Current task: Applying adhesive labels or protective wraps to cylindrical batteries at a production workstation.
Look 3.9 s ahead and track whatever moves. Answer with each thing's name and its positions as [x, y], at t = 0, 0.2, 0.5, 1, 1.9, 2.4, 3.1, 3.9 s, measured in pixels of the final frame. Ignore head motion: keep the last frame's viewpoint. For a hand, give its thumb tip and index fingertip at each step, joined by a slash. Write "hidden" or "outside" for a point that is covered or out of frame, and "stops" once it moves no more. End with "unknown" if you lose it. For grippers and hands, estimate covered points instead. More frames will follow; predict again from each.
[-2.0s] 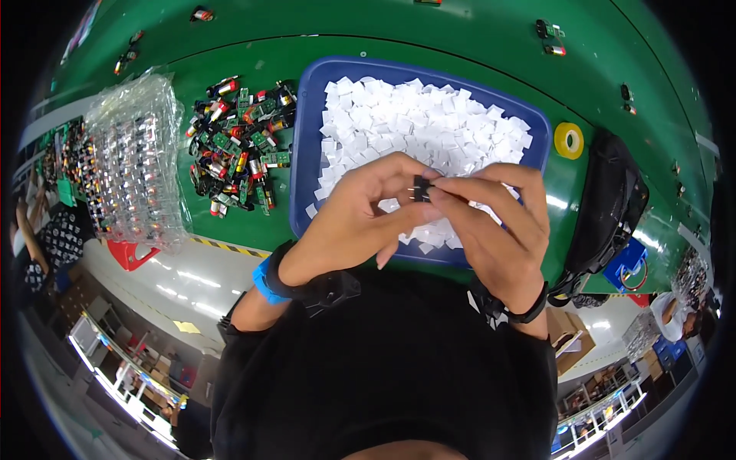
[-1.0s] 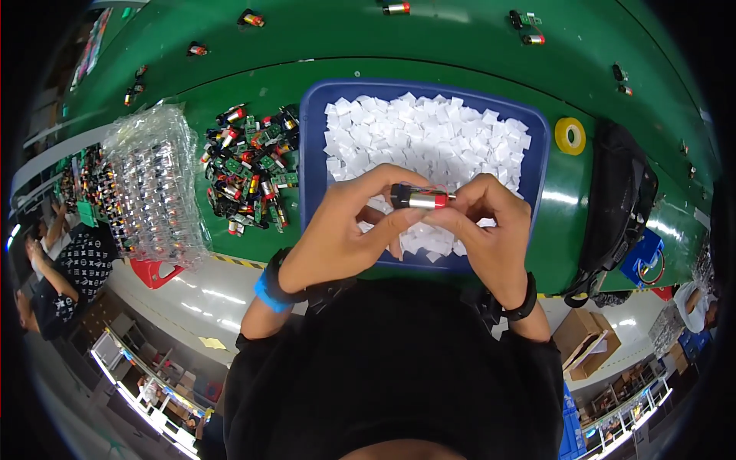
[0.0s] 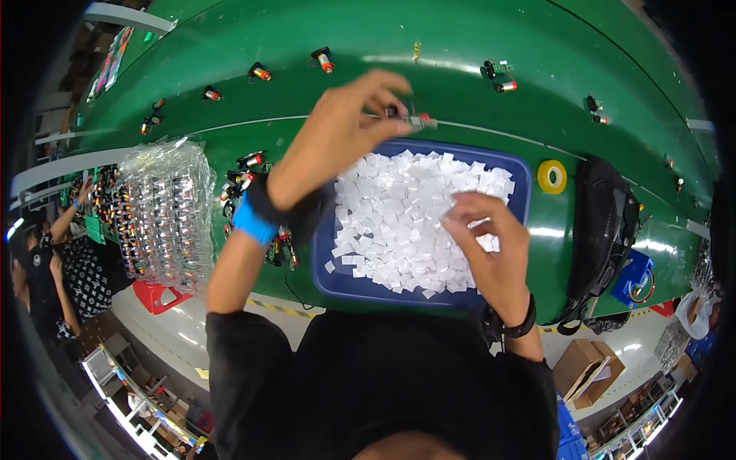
cylindrical battery with circuit board: [409, 118] [428, 202] [432, 223] [421, 231] [419, 256] [413, 253] [409, 253] [420, 257]
left hand: [403, 127]/[397, 98] [412, 213]/[419, 193] [413, 240]/[412, 219] [412, 255]/[420, 246] [406, 252]/[417, 245] [406, 260]/[422, 239] [408, 267]/[403, 235] [414, 269]/[418, 237]
right hand: [442, 230]/[450, 205] [444, 222]/[448, 204] [443, 250]/[446, 244] [451, 250]/[453, 236] [436, 266]/[443, 256] [435, 271]/[434, 263] [427, 275]/[442, 244] [434, 265]/[440, 250]

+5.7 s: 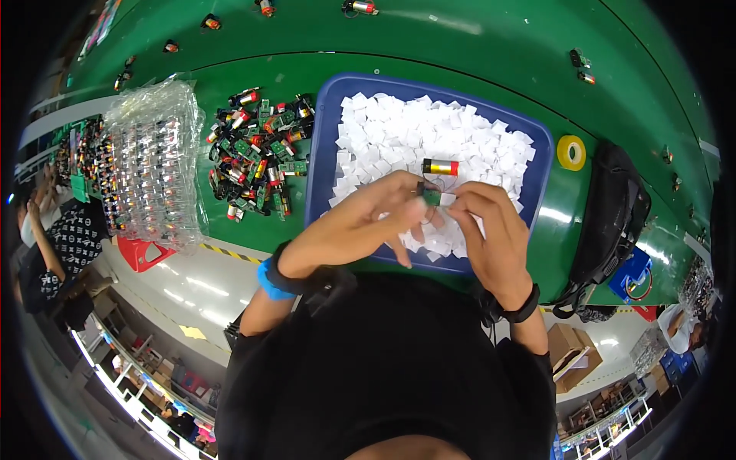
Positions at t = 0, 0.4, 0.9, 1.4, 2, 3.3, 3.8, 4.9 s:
cylindrical battery with circuit board: [436, 182] [429, 177] [437, 194] [433, 197] [429, 197] [434, 199] [417, 152] [291, 35]
left hand: [426, 220]/[435, 201] [425, 211]/[429, 185] [438, 205]/[438, 184] [420, 197]/[425, 184] [424, 221]/[438, 193] [423, 218]/[431, 180] [428, 163]/[430, 136] [277, 134]/[269, 126]
right hand: [459, 210]/[466, 199] [451, 210]/[455, 199] [478, 184]/[477, 170] [451, 216]/[456, 201] [456, 218]/[451, 203] [447, 212]/[440, 201] [449, 186]/[441, 168] [421, 218]/[432, 209]

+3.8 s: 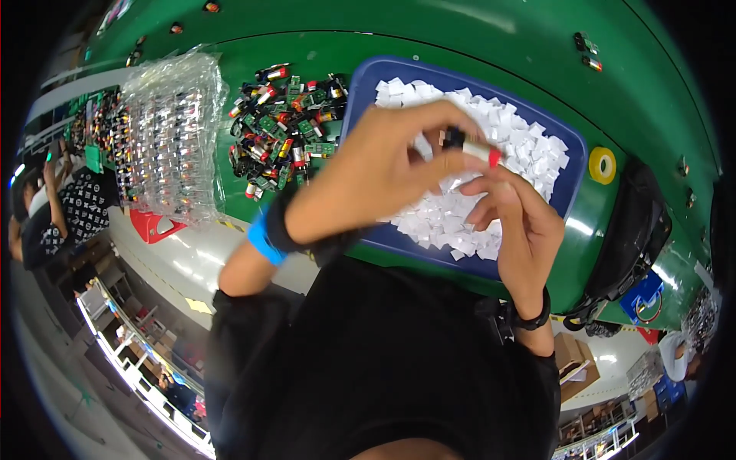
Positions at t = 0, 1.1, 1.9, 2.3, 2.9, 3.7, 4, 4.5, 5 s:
cylindrical battery with circuit board: [469, 146] [333, 3] stops
cylindrical battery with circuit board: hidden [305, 111] [353, 123] [448, 187] [474, 185] [474, 187] [476, 187] [486, 208] [466, 216]
left hand: [468, 158]/[473, 129] [304, 112]/[297, 102] [338, 145]/[329, 118] [432, 227]/[450, 219] [449, 208]/[453, 189] [450, 217]/[454, 193] [454, 199]/[454, 180] [451, 210]/[460, 204] [449, 221]/[468, 196]
right hand: [487, 185]/[480, 165] [453, 215]/[466, 207] [433, 220]/[446, 198] [457, 215]/[466, 198] [475, 222]/[488, 205] [485, 216]/[490, 204] [530, 201]/[534, 181] [479, 227]/[492, 206] [479, 239]/[482, 228]

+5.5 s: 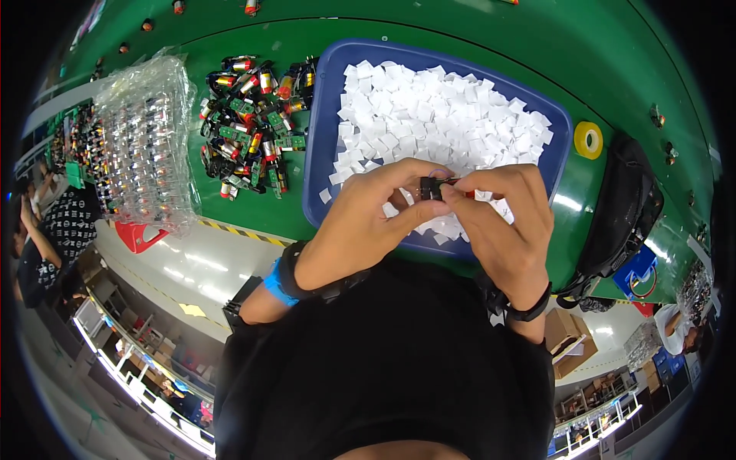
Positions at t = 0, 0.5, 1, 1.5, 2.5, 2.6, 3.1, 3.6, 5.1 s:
cylindrical battery with circuit board: [439, 189] [434, 186] [447, 186] [418, 39] outside stops
cylindrical battery with circuit board: hidden hidden hidden hidden [513, 149] [494, 159] [461, 168] [448, 174] [438, 214]
left hand: [433, 211]/[445, 174] [434, 206]/[438, 162] [441, 195]/[458, 163] [416, 57]/[412, 40] [460, 158]/[473, 154] [450, 177]/[463, 177] [434, 191]/[442, 173] [417, 180]/[422, 160] [425, 224]/[451, 196]
right hand: [464, 200]/[456, 192] [449, 207]/[477, 182] [462, 196]/[484, 170] [486, 187]/[495, 139] [504, 165]/[489, 157] [487, 176]/[477, 166] [474, 199]/[478, 189] [456, 186]/[458, 149] [462, 246]/[458, 225]

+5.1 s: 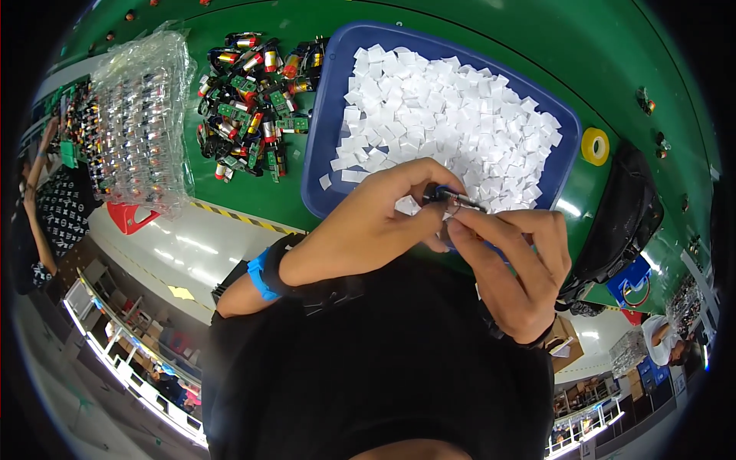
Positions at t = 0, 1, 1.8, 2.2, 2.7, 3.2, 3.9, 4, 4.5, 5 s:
cylindrical battery with circuit board: [451, 207] [464, 194] [486, 195] [483, 168] outside outside stops
cylindrical battery with circuit board: hidden hidden hidden hidden hidden [292, 69] [454, 170] [449, 175] [433, 154] [448, 178]
left hand: [430, 216]/[459, 190] [434, 212]/[444, 169] [434, 209]/[455, 171] [449, 172]/[459, 144] outside [293, 80]/[289, 57] [419, 172]/[429, 152] [423, 170]/[436, 152] [433, 168]/[440, 129] [430, 187]/[447, 154]
right hand: [469, 242]/[467, 220] [456, 232]/[489, 196] [462, 205]/[464, 192] [478, 183]/[460, 169] [461, 194]/[463, 157] [444, 186]/[441, 156] [444, 198]/[467, 151] [445, 196]/[468, 153] [445, 180]/[459, 147] [465, 180]/[490, 148]

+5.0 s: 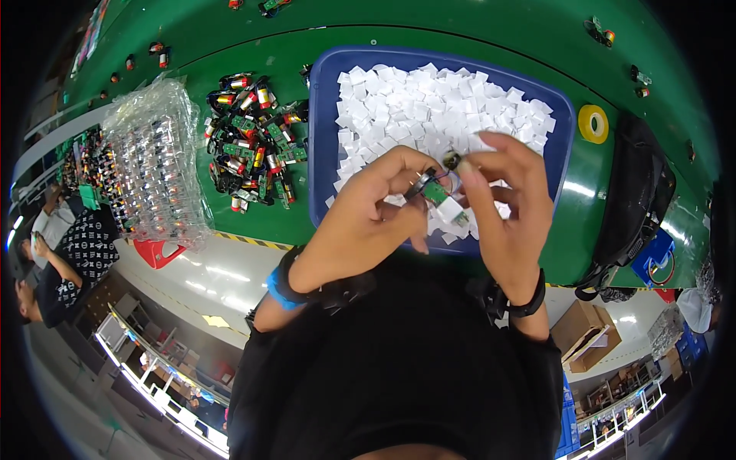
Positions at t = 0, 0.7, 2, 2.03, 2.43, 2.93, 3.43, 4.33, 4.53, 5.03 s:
cylindrical battery with circuit board: [438, 184] [436, 173] [446, 192] [447, 193] [446, 210] [445, 195] [444, 195] [430, 194] [436, 196] [437, 177]
left hand: [423, 195]/[434, 161] [438, 211]/[443, 175] [428, 187]/[429, 176] [428, 189]/[432, 178] [429, 203]/[439, 198] [431, 182]/[442, 167] [436, 216]/[446, 190] [425, 209]/[428, 171] [428, 205]/[439, 173] [434, 192]/[434, 156]
right hand: [456, 183]/[475, 147] [461, 208]/[466, 195] [457, 204]/[462, 178] [457, 207]/[462, 180] [462, 225]/[458, 203] [463, 222]/[455, 195] [471, 213]/[457, 184] [445, 208]/[454, 190] [447, 207]/[448, 192] [448, 190]/[440, 166]

